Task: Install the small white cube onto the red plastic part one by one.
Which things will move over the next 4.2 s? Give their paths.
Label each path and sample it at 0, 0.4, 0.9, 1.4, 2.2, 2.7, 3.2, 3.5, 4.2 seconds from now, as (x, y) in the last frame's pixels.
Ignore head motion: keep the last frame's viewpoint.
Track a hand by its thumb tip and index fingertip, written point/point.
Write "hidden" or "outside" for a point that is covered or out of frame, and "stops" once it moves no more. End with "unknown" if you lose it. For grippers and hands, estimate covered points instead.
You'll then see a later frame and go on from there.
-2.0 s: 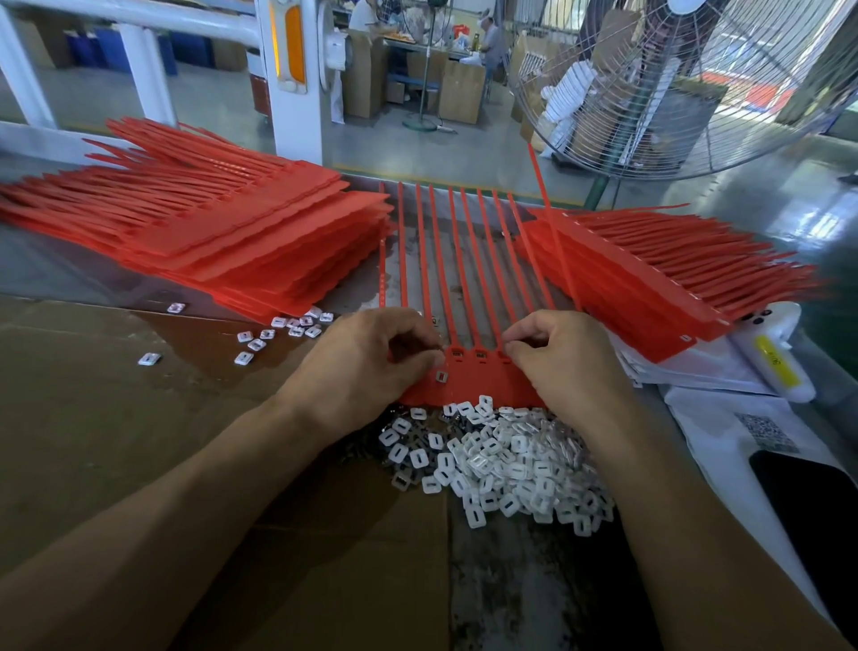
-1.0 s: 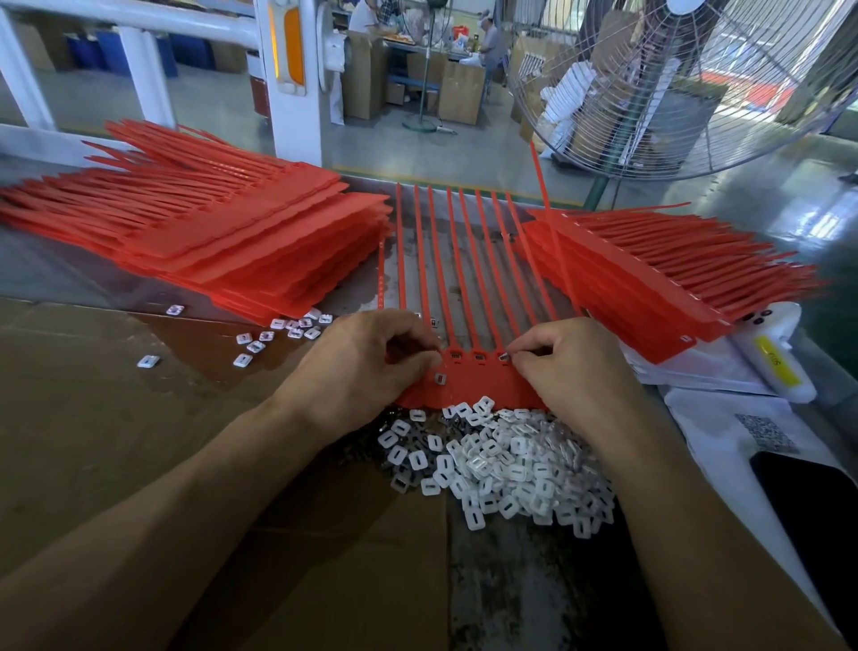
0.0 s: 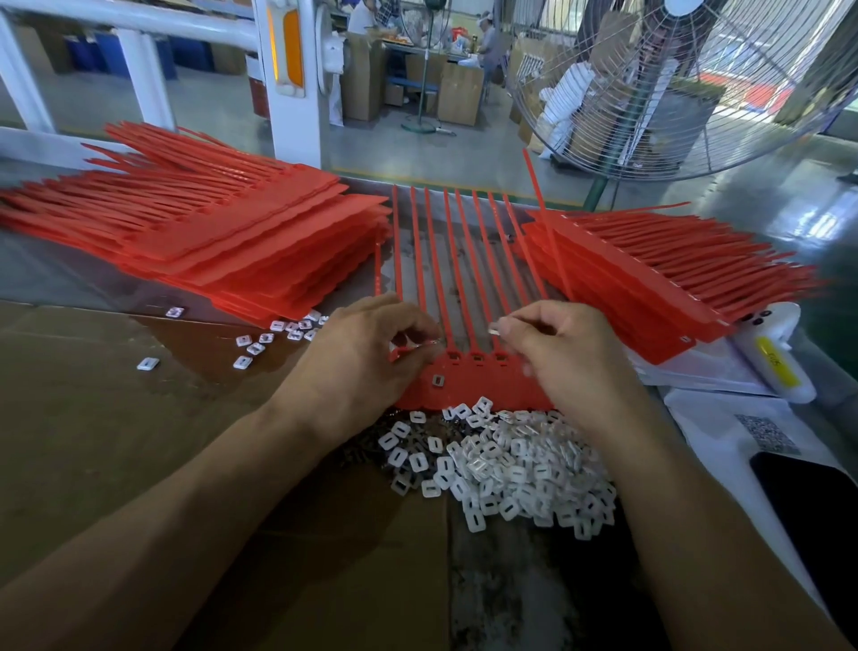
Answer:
small metal clip: (438, 381) (438, 381) (438, 381) (438, 381) (438, 381) (438, 381) (516, 360) (555, 349) (545, 353)
small metal clip: (493, 329) (531, 354) (522, 356) stops
left hand: (441, 349)/(441, 334) (421, 352)/(420, 333) (423, 354)/(421, 335) stops
right hand: (502, 319)/(495, 334) (535, 338)/(533, 356) (523, 342)/(527, 361) (520, 341)/(529, 352) (526, 341)/(530, 348) (445, 365)/(445, 366) (459, 354)/(457, 358) (558, 335)/(554, 345) (545, 342)/(545, 356)

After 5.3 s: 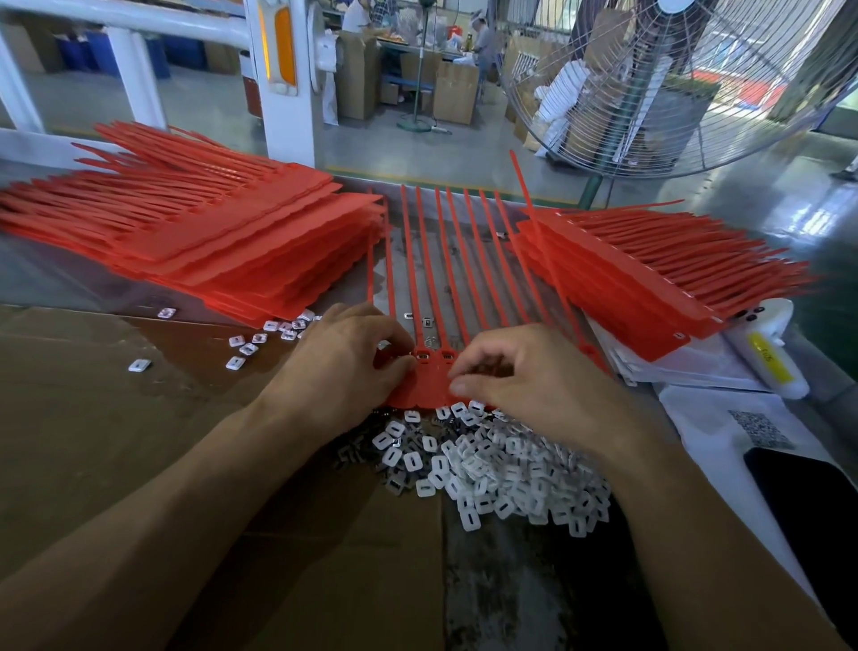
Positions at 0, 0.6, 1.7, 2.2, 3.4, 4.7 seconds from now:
right hand: (448, 386)/(449, 382) (433, 425)/(433, 419) (444, 411)/(454, 411) (457, 419)/(439, 413) (444, 433)/(449, 431) (527, 325)/(515, 313)

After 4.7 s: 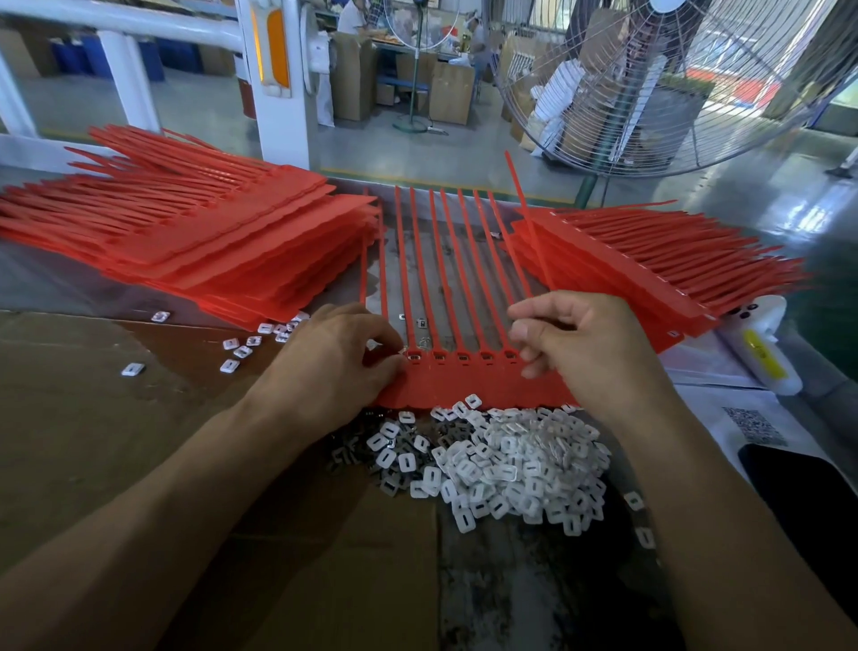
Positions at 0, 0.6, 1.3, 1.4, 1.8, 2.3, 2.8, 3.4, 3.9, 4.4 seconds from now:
right hand: (521, 325)/(509, 314) (559, 336)/(558, 345) (552, 341)/(552, 354) (552, 342)/(554, 353) (551, 342)/(556, 350) (559, 321)/(559, 335) (435, 429)/(431, 422) (423, 431)/(422, 423) (427, 400)/(432, 405) (437, 397)/(429, 390)

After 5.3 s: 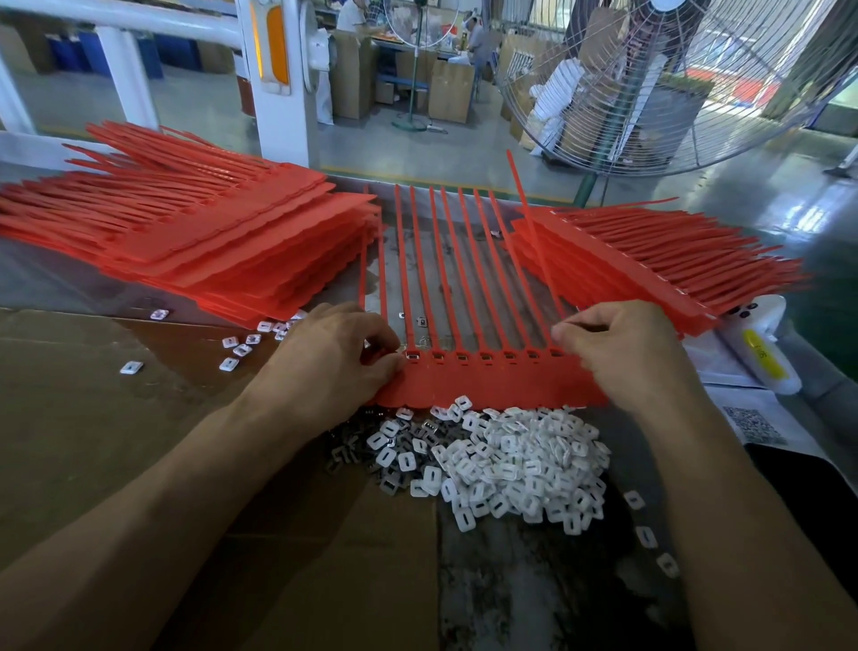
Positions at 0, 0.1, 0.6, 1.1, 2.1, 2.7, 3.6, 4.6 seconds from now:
small metal clip: (554, 330) (571, 336) (577, 352) (573, 352) hidden hidden hidden hidden
small white plastic insert: hidden hidden hidden hidden hidden (467, 361) hidden (449, 347)
left hand: (406, 351)/(401, 340) (406, 351)/(401, 339) (405, 351)/(401, 341) (405, 351)/(401, 341) (404, 352)/(399, 341) (410, 344)/(409, 330) (395, 330)/(389, 326) (340, 338)/(360, 339)
right hand: (551, 324)/(552, 333) (567, 329)/(573, 341) (577, 339)/(579, 361) (570, 346)/(572, 351) (478, 453)/(491, 411) (465, 344)/(463, 346) (462, 326)/(460, 327) (445, 340)/(443, 343)

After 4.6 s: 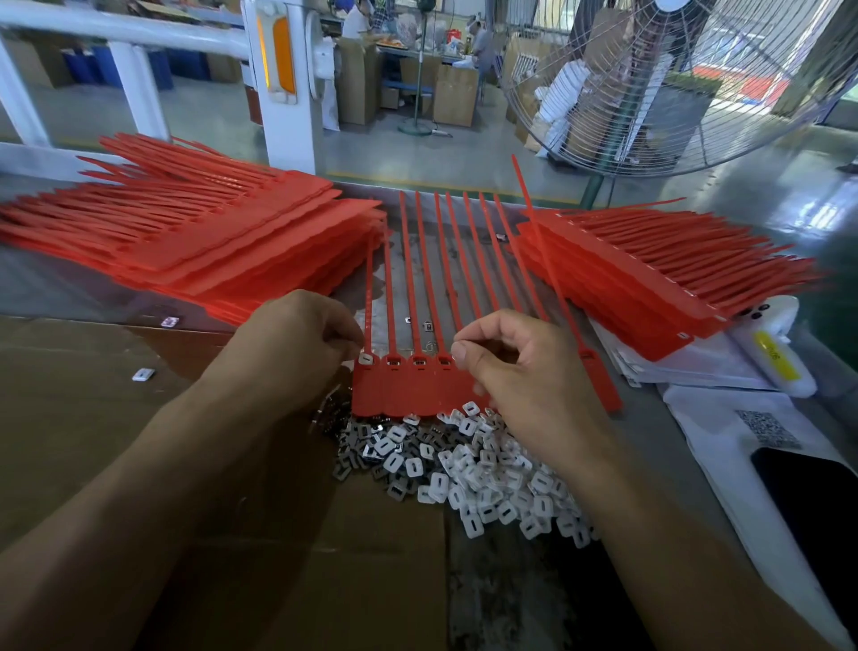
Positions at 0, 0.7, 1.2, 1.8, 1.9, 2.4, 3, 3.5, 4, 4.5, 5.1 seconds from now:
small white plastic insert: (457, 350) (461, 340) (457, 338) (441, 352) (441, 351) (409, 356) (402, 361) (402, 362) (402, 362) (401, 362) hidden
left hand: (348, 342)/(368, 343) (354, 361)/(381, 357) (379, 324)/(407, 316) (449, 365)/(452, 344) (447, 364)/(447, 345) (407, 353)/(405, 347) (398, 354)/(411, 343) (413, 367)/(421, 353) (419, 358)/(419, 351) (445, 358)/(444, 339) (439, 342)/(435, 338)
right hand: (453, 343)/(451, 346) (463, 342)/(453, 326) (456, 342)/(453, 313) (448, 348)/(436, 320) (446, 349)/(436, 320) (455, 343)/(447, 342) (456, 345)/(446, 350) (456, 393)/(463, 394) (443, 398)/(456, 399) (461, 345)/(449, 335) (469, 330)/(451, 322)

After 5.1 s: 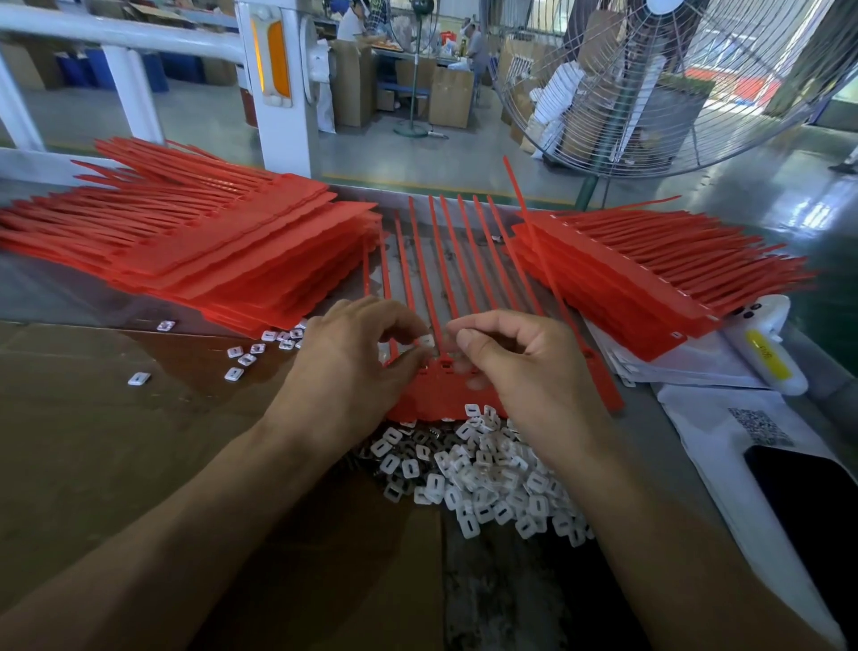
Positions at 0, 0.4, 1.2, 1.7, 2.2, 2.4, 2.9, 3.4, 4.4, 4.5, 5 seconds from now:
small white plastic insert: (429, 341) (421, 361) stops
left hand: (433, 345)/(429, 341) (429, 353)/(421, 347) (428, 368)/(437, 351) (431, 365)/(437, 357) (430, 371)/(431, 349) stops
right hand: (463, 333)/(445, 325) (478, 325)/(462, 321) (478, 337)/(466, 342) (453, 405)/(472, 400) (454, 414)/(470, 410) (455, 416)/(471, 413) (449, 410)/(472, 411) (456, 371)/(458, 371) (458, 360)/(449, 346) (456, 359)/(446, 344) (447, 355)/(437, 344)

